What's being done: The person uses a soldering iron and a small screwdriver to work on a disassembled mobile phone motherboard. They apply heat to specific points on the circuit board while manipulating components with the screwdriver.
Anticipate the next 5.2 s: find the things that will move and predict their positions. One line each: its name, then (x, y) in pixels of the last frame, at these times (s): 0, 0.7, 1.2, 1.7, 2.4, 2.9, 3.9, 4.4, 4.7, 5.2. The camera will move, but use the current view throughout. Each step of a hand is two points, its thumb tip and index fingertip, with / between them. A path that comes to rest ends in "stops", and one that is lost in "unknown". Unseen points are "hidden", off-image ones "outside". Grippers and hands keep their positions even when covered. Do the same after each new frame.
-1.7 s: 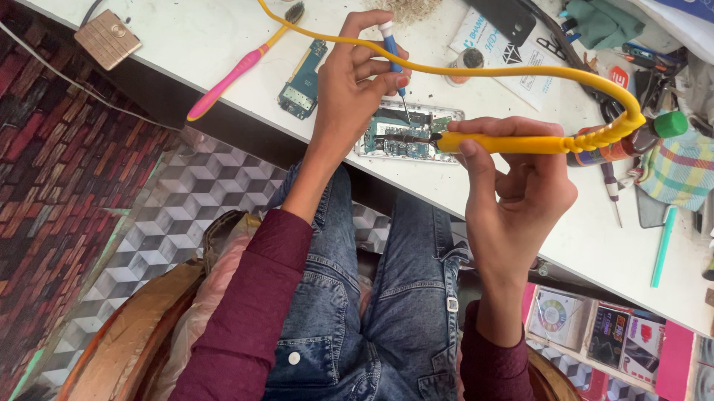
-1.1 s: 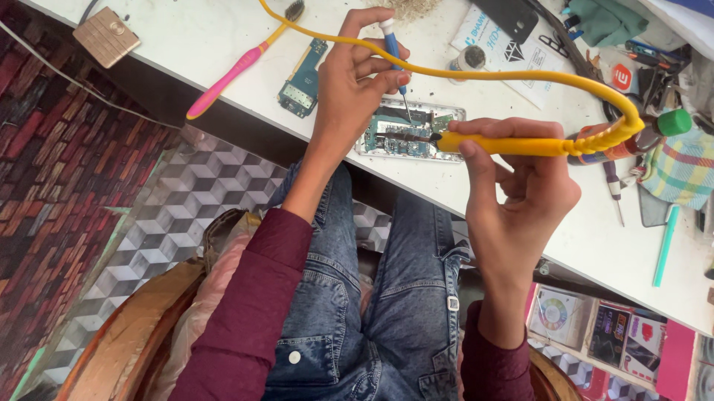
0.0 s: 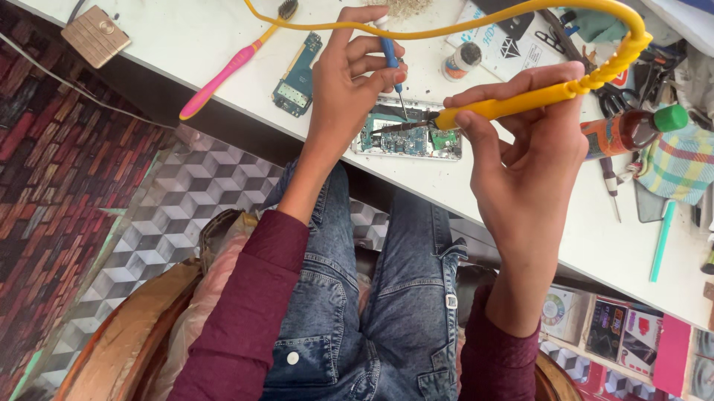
yellow soldering iron: (491, 109) (489, 111) (491, 112) (493, 113) (492, 115) (492, 118) (489, 141) (544, 129) (573, 125) (565, 87)
right hand: (468, 107)/(512, 74) (466, 111)/(507, 87) (466, 111)/(510, 83) (468, 114)/(512, 91) (469, 114)/(509, 91) (466, 122)/(510, 100) (463, 143)/(507, 129) (525, 120)/(571, 129) (559, 118)/(599, 130) (545, 72)/(578, 85)

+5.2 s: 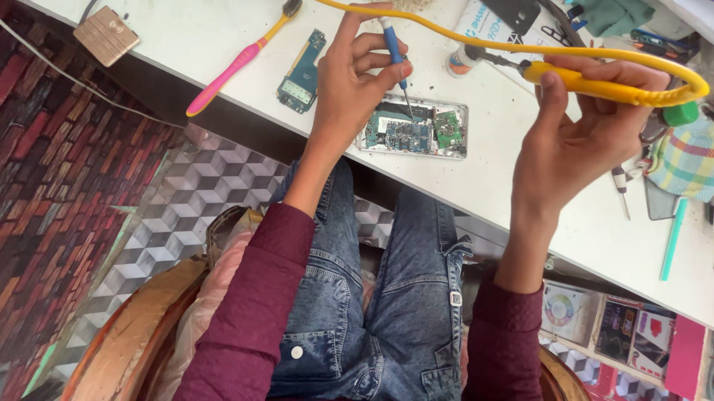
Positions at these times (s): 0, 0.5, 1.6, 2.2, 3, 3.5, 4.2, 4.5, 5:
yellow soldering iron: (575, 81) (584, 93) (534, 138) (522, 131) (516, 139) (515, 151) (514, 149) (515, 148) (521, 151)
left hand: (410, 67)/(384, 7) (409, 66)/(388, 5) (407, 65)/(382, 2) (407, 64)/(380, 1) (404, 65)/outside (403, 64)/(381, 6) (413, 81)/(404, 28) (411, 75)/(398, 19) (405, 67)/(377, 6)
right hand: (554, 67)/(587, 79) (568, 75)/(613, 78) (517, 130)/(566, 125) (504, 124)/(548, 124) (497, 137)/(538, 134) (494, 150)/(533, 145) (493, 145)/(531, 141) (495, 147)/(533, 143) (501, 148)/(540, 147)

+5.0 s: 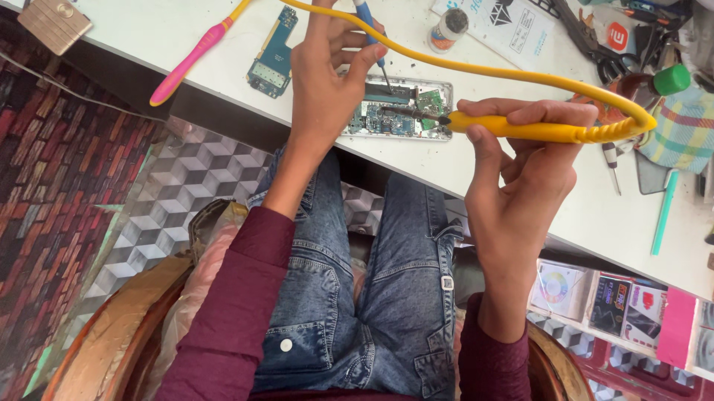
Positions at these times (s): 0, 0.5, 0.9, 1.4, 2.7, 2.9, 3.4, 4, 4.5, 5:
small blue screwdriver: (371, 36) (368, 38) (359, 46) (359, 45) (358, 42) (361, 42) (361, 43) (357, 52) (358, 52) (359, 46)
left hand: (380, 45)/outside (374, 37)/outside (364, 31)/(347, 2) (363, 32)/(349, 2) (351, 22)/(349, 5) (359, 25)/(352, 6) (356, 23)/(353, 9) (358, 27)/(360, 28) (356, 22)/(363, 23) (356, 24)/(358, 20)

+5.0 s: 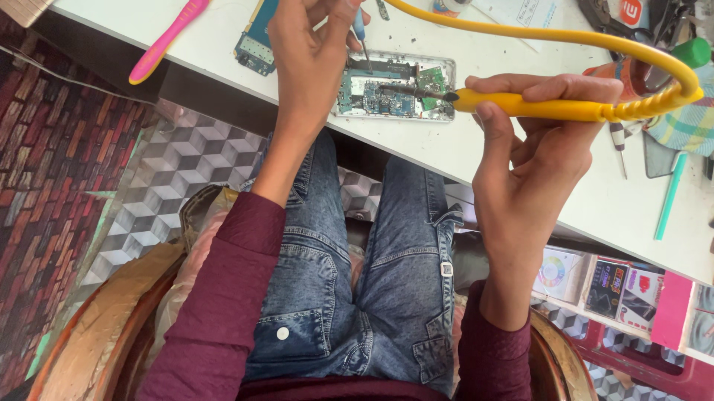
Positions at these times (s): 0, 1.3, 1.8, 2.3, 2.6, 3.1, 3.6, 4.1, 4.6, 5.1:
yellow soldering iron: (509, 105) outside (590, 2) (562, 59) (542, 70) (547, 61) (545, 63) (541, 64) (537, 68) (519, 49)
right hand: (491, 104)/(535, 100) (574, 19)/outside outside (537, 73)/(592, 48) (515, 75)/(567, 56) (532, 61)/(579, 47) (528, 64)/(573, 51) (523, 66)/(568, 53) (515, 65)/(566, 52) (493, 52)/(531, 33)

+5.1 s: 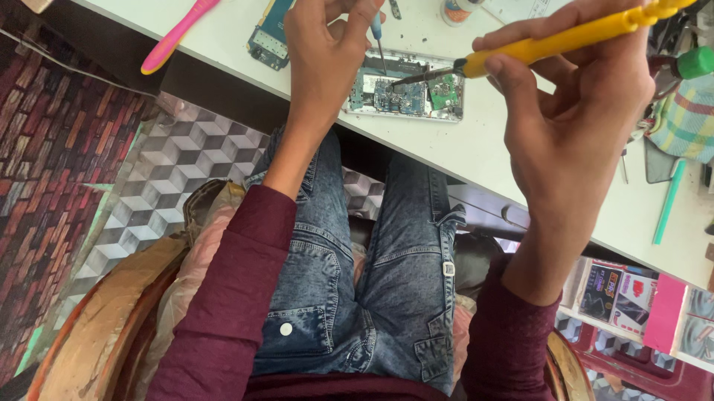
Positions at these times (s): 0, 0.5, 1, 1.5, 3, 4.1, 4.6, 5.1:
left hand: outside (382, 1)/outside (379, 3)/(381, 2) (375, 2)/outside (372, 3)/(372, 13) (367, 3)/(366, 13) (357, 2)/(351, 11) (356, 5)/(358, 21)
right hand: (504, 53)/(543, 35) (501, 62)/(537, 41) (498, 57)/(534, 30) (502, 57)/(542, 32) (509, 63)/(554, 37) (515, 73)/(554, 44) stops

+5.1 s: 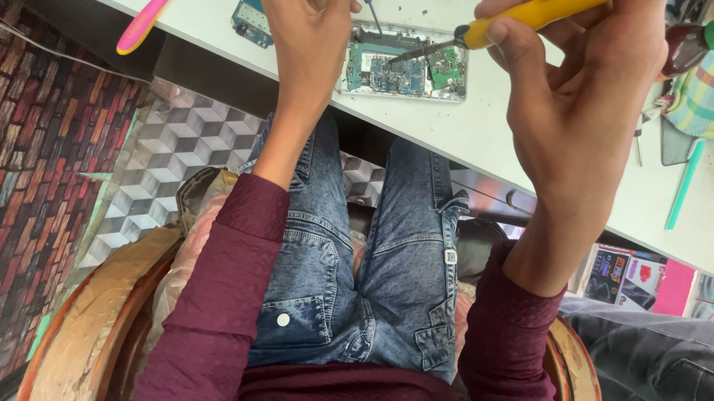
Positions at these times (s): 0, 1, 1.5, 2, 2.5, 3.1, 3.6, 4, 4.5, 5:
yellow soldering iron: (532, 16) (533, 17) (536, 22) (542, 28) hidden hidden (585, 38) (570, 42) (572, 40) (552, 51)
left hand: outside outside/(351, 2) outside/(358, 10) outside outside outside outside/(347, 11) outside/(346, 17) outside/(346, 20) outside/(354, 15)
right hand: (515, 42)/outside (520, 48)/(559, 4) (515, 46)/(562, 12) (513, 46)/(569, 17) outside outside (571, 67)/(628, 10) (549, 74)/(611, 27) (550, 60)/(605, 27) (526, 66)/(575, 44)

